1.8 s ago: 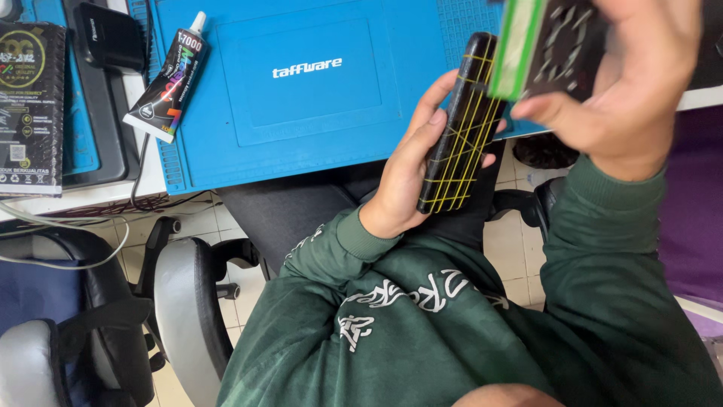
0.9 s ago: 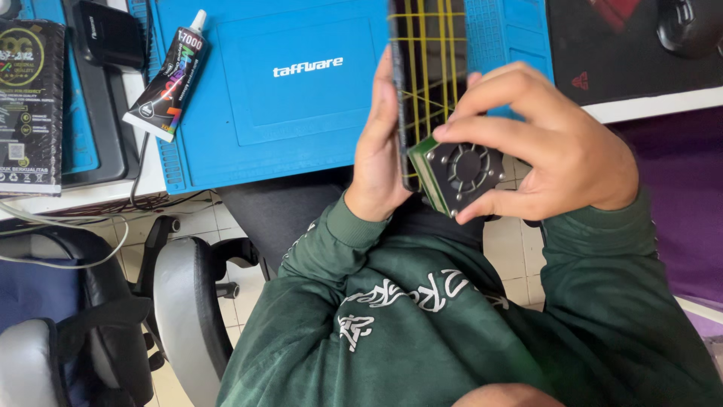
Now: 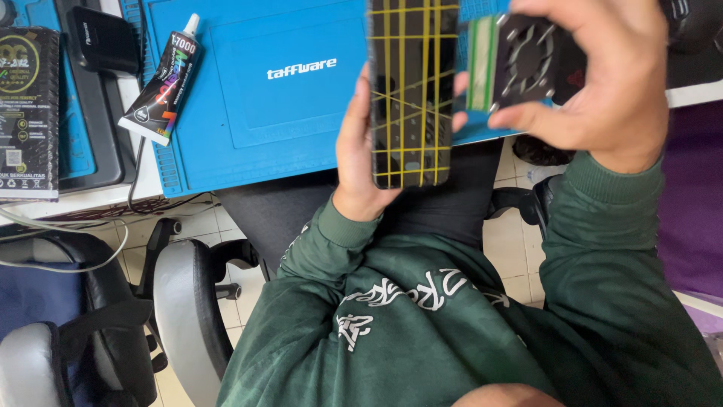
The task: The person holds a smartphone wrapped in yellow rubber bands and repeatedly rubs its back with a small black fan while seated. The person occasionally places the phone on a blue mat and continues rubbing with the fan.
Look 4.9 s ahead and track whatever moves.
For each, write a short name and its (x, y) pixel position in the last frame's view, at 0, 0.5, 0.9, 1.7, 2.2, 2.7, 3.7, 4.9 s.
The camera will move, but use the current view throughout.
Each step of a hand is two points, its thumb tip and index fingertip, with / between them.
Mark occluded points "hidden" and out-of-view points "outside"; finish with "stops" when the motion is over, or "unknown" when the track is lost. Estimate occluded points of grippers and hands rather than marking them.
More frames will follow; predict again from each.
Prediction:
black smartphone wrapped in yellow rubber bands: (412, 88) (436, 97) (465, 128) (399, 102) (426, 133) (391, 111) (425, 134) (414, 128)
small black and green fan: (520, 62) (479, 164) (550, 55) (461, 191) (465, 105) (501, 75) (532, 17) (533, 27)
left hand: (359, 82)/(405, 50) (401, 95)/(409, 48) (443, 126)/(457, 72) (349, 102)/(372, 49) (402, 135)/(401, 69) (338, 122)/(351, 50) (382, 140)/(403, 72) (358, 131)/(395, 65)
right hand: (491, 124)/(535, 17) (462, 212)/(468, 114) (512, 120)/outside (453, 231)/(447, 148) (441, 159)/(480, 47) (488, 133)/(520, 22) (504, 64)/(516, 0) (514, 66)/(526, 4)

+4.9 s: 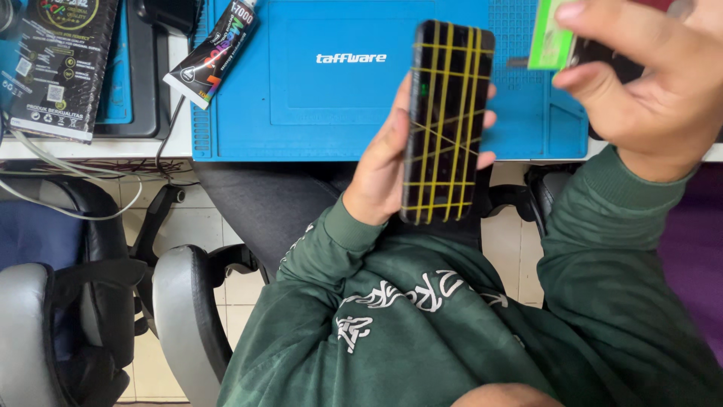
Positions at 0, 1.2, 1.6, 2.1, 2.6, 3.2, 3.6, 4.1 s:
black smartphone wrapped in yellow rubber bands: (447, 122) (433, 118) (412, 109) (412, 114) (417, 91) (400, 94) (417, 104) (435, 111)
small black and green fan: (576, 40) (573, 43) (576, 73) (569, 96) (538, 114) (482, 142) (463, 157) (543, 44)
left hand: (397, 114)/(437, 62) (404, 118)/(435, 67) (390, 97)/(406, 44) (397, 109)/(413, 65) (366, 75)/(427, 51) (344, 78)/(422, 64) (366, 88)/(435, 82) (383, 86)/(458, 82)
right hand: (553, 73)/(572, 19) (556, 92)/(580, 37) (543, 130)/(566, 81) (536, 160)/(556, 114) (516, 177)/(523, 129) (485, 195)/(464, 163) (461, 210)/(438, 185) (510, 110)/(524, 47)

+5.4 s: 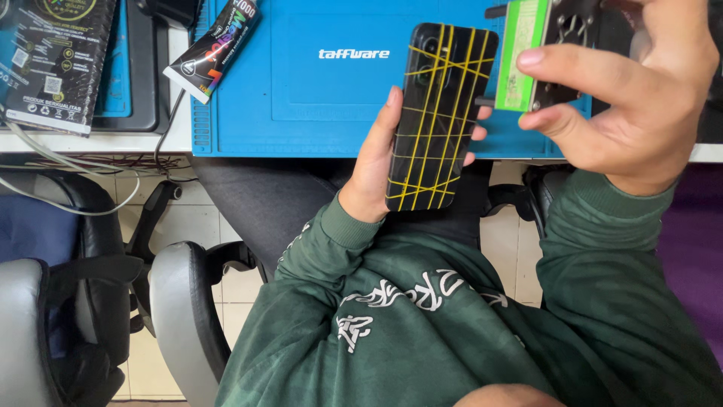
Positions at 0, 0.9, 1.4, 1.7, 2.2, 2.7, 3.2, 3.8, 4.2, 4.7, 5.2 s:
black smartphone wrapped in yellow rubber bands: (439, 116) (429, 113) (441, 131) (459, 142) (410, 104) (460, 152) (440, 138) (448, 131) (461, 151) (411, 106) (459, 142)
small black and green fan: (548, 54) (530, 82) (491, 128) (573, 48) (510, 131) (510, 128) (570, 50) (487, 169) (547, 50) (495, 152) (516, 111)
left hand: (389, 90)/(463, 93) (376, 86)/(451, 85) (417, 101)/(467, 97) (430, 116)/(470, 90) (347, 86)/(430, 68) (435, 136)/(477, 103) (388, 115)/(461, 107) (414, 120)/(460, 90) (422, 134)/(475, 111) (350, 87)/(439, 73) (424, 125)/(470, 92)
right hand: (510, 126)/(528, 57) (511, 148)/(517, 90) (485, 189)/(474, 141) (535, 111)/(564, 44) (511, 188)/(492, 147) (501, 193)/(498, 144) (538, 110)/(557, 48) (492, 232)/(473, 198) (514, 119)/(530, 55) (499, 203)/(477, 169) (500, 159)/(501, 115)

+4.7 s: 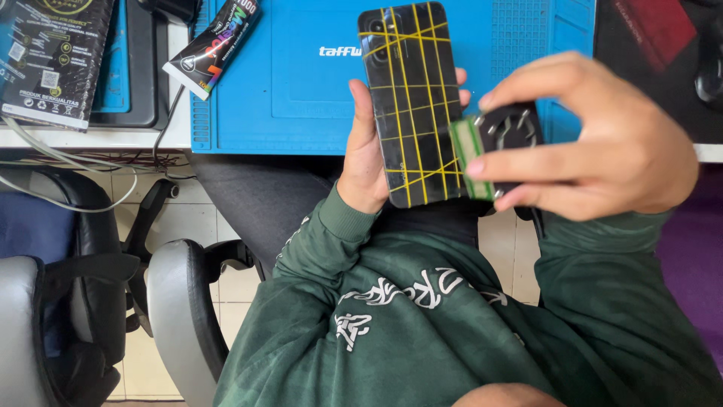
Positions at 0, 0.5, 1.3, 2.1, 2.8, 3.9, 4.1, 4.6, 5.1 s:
black smartphone wrapped in yellow rubber bands: (413, 104) (461, 140) (417, 112) (439, 126) (453, 144) (432, 144) (437, 135) (406, 132) (438, 106)
small black and green fan: (499, 150) (520, 109) (494, 161) (548, 82) (500, 114) (592, 188) (592, 186) (578, 173) (523, 160)
left hand: (352, 84)/(442, 70) (427, 123)/(473, 90) (357, 96)/(443, 78) (381, 101)/(461, 98) (427, 119)/(473, 97) (349, 93)/(448, 71) (362, 99)/(459, 86) (355, 87)/(432, 81) (381, 76)/(466, 73)
right hand: (502, 202)/(480, 167) (503, 158)/(505, 113) (500, 216)/(478, 190) (524, 139)/(530, 89) (486, 167)/(495, 121) (584, 211)/(586, 156) (594, 212)/(592, 158) (575, 222)/(573, 171) (515, 223)/(513, 166)

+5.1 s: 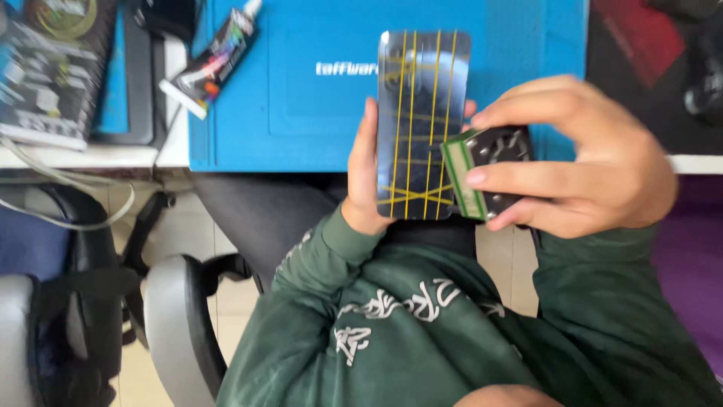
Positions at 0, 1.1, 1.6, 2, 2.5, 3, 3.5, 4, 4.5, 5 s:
black smartphone wrapped in yellow rubber bands: (421, 124) (418, 137) (403, 122) (421, 139) (402, 127) (418, 122) (445, 151) (383, 118) (447, 158) (396, 132)
small black and green fan: (489, 170) (526, 60) (444, 198) (452, 127) (509, 73) (445, 197) (518, 70) (474, 164) (473, 139) (514, 93)
left hand: (367, 100)/(445, 94) (369, 105)/(444, 99) (354, 99)/(425, 84) (384, 109)/(441, 106) (350, 100)/(427, 85) (370, 114)/(414, 73) (406, 124)/(453, 96) (326, 101)/(403, 71) (404, 126)/(442, 101) (343, 100)/(423, 84)
right hand: (489, 228)/(477, 176) (479, 109)/(504, 32) (444, 249)/(413, 226) (438, 184)/(439, 120) (484, 138)/(494, 81) (453, 250)/(427, 219) (479, 131)/(502, 63) (473, 217)/(459, 160) (457, 191)/(464, 131) (490, 153)/(502, 94)

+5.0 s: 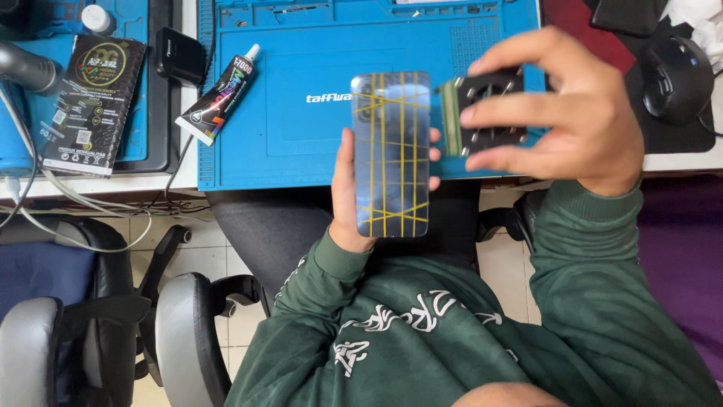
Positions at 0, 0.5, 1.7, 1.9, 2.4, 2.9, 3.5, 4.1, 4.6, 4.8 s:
black smartphone wrapped in yellow rubber bands: (391, 155) (416, 153) (395, 150) (419, 149) (434, 184) (393, 151) (445, 184) (389, 157) (412, 146) (438, 177)
small black and green fan: (486, 113) (438, 176) (456, 199) (437, 205) (500, 82) (478, 155) (477, 115) (487, 146) (438, 196) (452, 141)
left hand: (343, 128)/(413, 113) (378, 137)/(423, 121) (347, 136)/(416, 113) (385, 147)/(426, 120) (394, 157)/(453, 137) (339, 131)/(414, 118) (410, 155)/(470, 155) (340, 130)/(414, 118) (378, 148)/(416, 114) (399, 154)/(436, 123)
right hand: (471, 166)/(475, 113) (443, 229)/(424, 195) (457, 246)/(429, 177) (440, 256)/(412, 192) (468, 133)/(493, 52) (476, 210)/(466, 140) (466, 167)/(477, 94) (481, 200)/(473, 134) (442, 245)/(424, 189) (448, 197)/(448, 128)

